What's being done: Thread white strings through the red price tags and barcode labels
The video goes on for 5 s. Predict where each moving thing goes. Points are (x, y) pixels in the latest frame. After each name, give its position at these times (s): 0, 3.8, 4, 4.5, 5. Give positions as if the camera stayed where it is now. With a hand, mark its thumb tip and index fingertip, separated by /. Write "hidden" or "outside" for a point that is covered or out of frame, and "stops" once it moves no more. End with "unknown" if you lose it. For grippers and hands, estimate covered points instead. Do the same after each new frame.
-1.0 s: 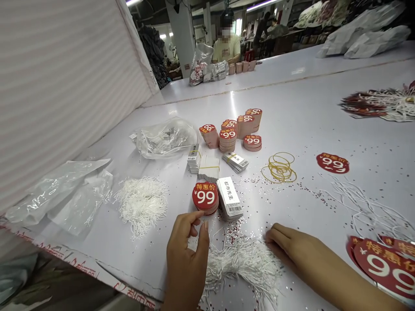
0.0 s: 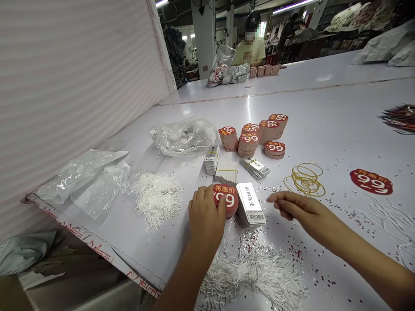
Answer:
bunch of strung red price tags and barcode labels: outside outside outside outside (403, 310)
round red 99 price tag: (225, 199) outside (406, 295) outside hidden
white string: (269, 200) hidden outside hidden hidden
right hand: (268, 193)/(267, 204) outside outside (409, 226)/outside outside

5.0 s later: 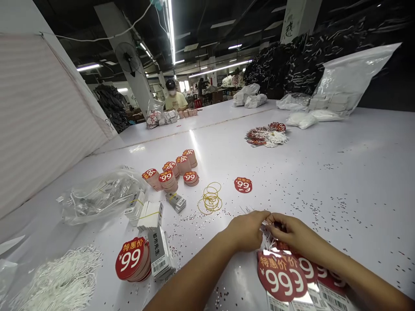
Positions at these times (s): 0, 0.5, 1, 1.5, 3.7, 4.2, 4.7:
bunch of strung red price tags and barcode labels: (295, 275) (317, 290) outside outside hidden hidden hidden
left hand: (259, 231)/(271, 216) (303, 227)/(303, 229) (403, 178)/(392, 191) outside outside outside/(109, 303) (125, 254)/(127, 247)
right hand: (264, 221)/(270, 232) (290, 234)/(286, 245) outside outside (192, 291)/(202, 303) unknown

